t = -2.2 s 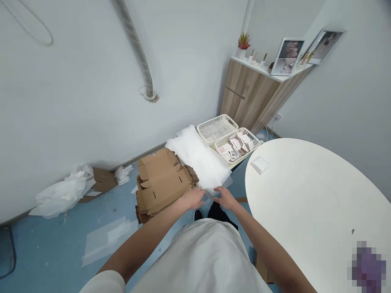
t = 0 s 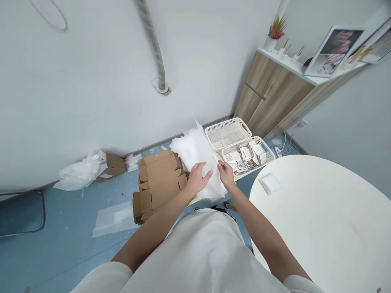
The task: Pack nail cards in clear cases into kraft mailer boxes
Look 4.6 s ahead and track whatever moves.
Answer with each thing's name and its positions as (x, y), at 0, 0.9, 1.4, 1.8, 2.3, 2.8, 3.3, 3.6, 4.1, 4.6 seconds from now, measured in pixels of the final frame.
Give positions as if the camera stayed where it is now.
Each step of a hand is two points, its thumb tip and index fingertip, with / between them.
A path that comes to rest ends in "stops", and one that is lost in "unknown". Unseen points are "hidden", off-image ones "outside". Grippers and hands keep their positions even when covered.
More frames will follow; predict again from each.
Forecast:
white foam wrapping sheet: (200, 159) (203, 169) (242, 176) (277, 212) (317, 244) (319, 251) (315, 242) (317, 245) (319, 248) (324, 249)
left hand: (211, 172)/(206, 163) (209, 184)/(209, 175) (236, 200)/(233, 191) (273, 226)/(267, 201) (312, 256)/(311, 230) (293, 250)/(293, 234) (288, 252)/(297, 239) (285, 257)/(294, 244) (283, 258)/(290, 240) (297, 267)/(295, 251)
right hand: (218, 165)/(217, 166) (228, 183)/(225, 177) (281, 214)/(277, 205) (324, 279)/(323, 275) outside outside (297, 285)/(309, 270) (300, 286)/(310, 270) (299, 284)/(318, 278) (295, 269)/(309, 263)

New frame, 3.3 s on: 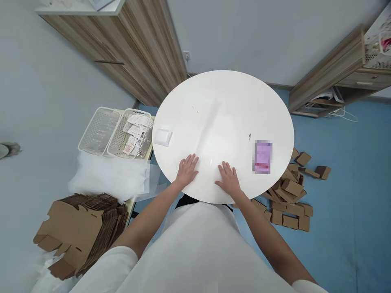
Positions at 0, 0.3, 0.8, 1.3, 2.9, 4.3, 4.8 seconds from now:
white foam wrapping sheet: (211, 146) (214, 147) (216, 147) (213, 147) (105, 168) (106, 176) (106, 176)
kraft mailer box: (68, 234) (68, 234) (68, 234) (68, 234) (68, 234) (57, 243) (66, 224)
left hand: (197, 171)/(198, 158) (199, 176)/(201, 162) (200, 177)/(199, 161) (202, 176)/(202, 166) (83, 186)/(69, 187) (57, 261)/(71, 252) (79, 251)/(88, 238)
right hand: (217, 181)/(219, 166) (219, 180)/(220, 165) (217, 179)/(225, 165) (203, 178)/(213, 164) (113, 177)/(115, 169) (87, 243)/(88, 233) (95, 210)/(98, 195)

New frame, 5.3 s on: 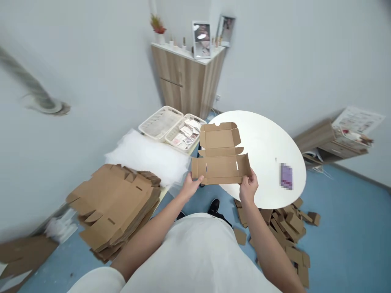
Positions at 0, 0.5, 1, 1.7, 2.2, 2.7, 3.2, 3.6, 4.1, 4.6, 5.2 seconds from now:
kraft mailer box: (221, 156) (247, 167) (246, 164) (242, 163) (244, 165) (244, 165) (241, 166) (243, 166) (241, 166) (242, 165) (245, 168)
right hand: (244, 178)/(249, 169) (264, 183)/(268, 177) (265, 177)/(270, 172) (256, 162)/(254, 165) (259, 170)/(256, 172) (249, 179)/(256, 168) (246, 185)/(249, 167) (244, 185)/(247, 167) (243, 186)/(247, 165) (245, 187)/(247, 166) (262, 179)/(266, 175)

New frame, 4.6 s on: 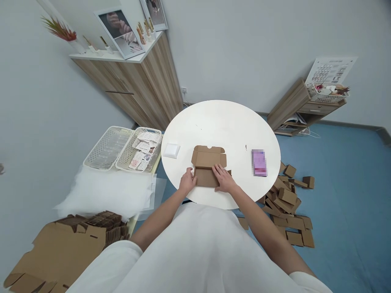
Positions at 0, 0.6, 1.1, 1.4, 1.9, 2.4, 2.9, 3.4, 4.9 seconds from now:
small foam-wrapped case: (171, 150) (171, 150) (171, 150) (171, 150) (171, 150) (171, 150) (172, 150) (179, 153) (214, 168)
kraft mailer box: (208, 167) (212, 170) (211, 170) (213, 167) (217, 163) (211, 152) (211, 153) (217, 165) (217, 160)
left hand: (197, 179)/(193, 170) (209, 192)/(201, 168) (211, 192)/(201, 169) (208, 191)/(198, 172) (206, 184)/(203, 172) (184, 170)/(179, 161) (170, 155)/(166, 148) (176, 155)/(176, 153) (204, 167)/(201, 159)
right hand: (216, 191)/(212, 167) (230, 178)/(236, 170) (224, 179)/(226, 172) (227, 179)/(226, 174) (226, 176)/(230, 174) (212, 164)/(219, 159) (207, 168)/(208, 165) (207, 179)/(207, 175) (221, 176)/(224, 170)

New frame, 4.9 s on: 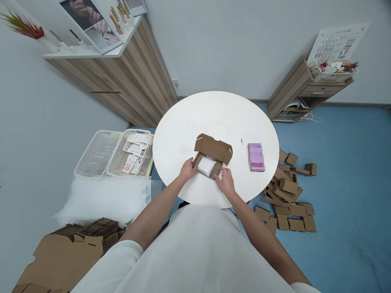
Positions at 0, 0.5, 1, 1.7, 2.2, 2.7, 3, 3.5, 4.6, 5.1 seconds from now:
kraft mailer box: (211, 158) (209, 159) (207, 166) (208, 174) (208, 172) (209, 171) (209, 172) (210, 173) (209, 182) (203, 188)
left hand: (197, 167)/(194, 158) (192, 162)/(188, 157) (182, 156)/(194, 155) (197, 178)/(192, 169) (201, 186)/(195, 169) (198, 172)/(195, 165) (197, 173)/(196, 164) (193, 174)/(196, 166) (194, 192)/(196, 184) (194, 193)/(192, 182)
right hand: (216, 175)/(218, 168) (225, 163)/(229, 156) (232, 153)/(222, 150) (221, 176)/(225, 167) (221, 182)/(223, 168) (222, 165)/(221, 169) (223, 167)/(221, 171) (224, 174)/(222, 167) (221, 195)/(222, 182) (212, 196)/(216, 184)

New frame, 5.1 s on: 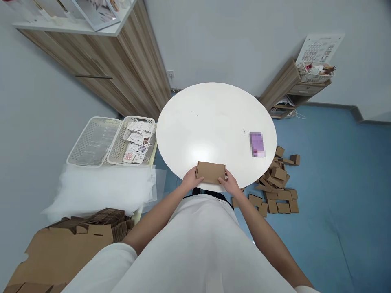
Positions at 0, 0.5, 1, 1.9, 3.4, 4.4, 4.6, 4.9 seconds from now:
kraft mailer box: (211, 173) (211, 173) (264, 182) (309, 180) hidden hidden hidden hidden
left hand: (203, 178)/(200, 168) (203, 178)/(200, 167) (261, 174)/(252, 170) (287, 194)/(279, 179) (154, 198)/(153, 192) (117, 159)/(117, 156) (116, 155)/(119, 151) (116, 152)/(120, 151)
right hand: (221, 180)/(223, 169) (220, 181)/(223, 170) (274, 187)/(275, 183) (287, 195)/(298, 191) (173, 176)/(171, 171) (131, 153)/(128, 151) (132, 153)/(130, 151) (134, 155)/(134, 153)

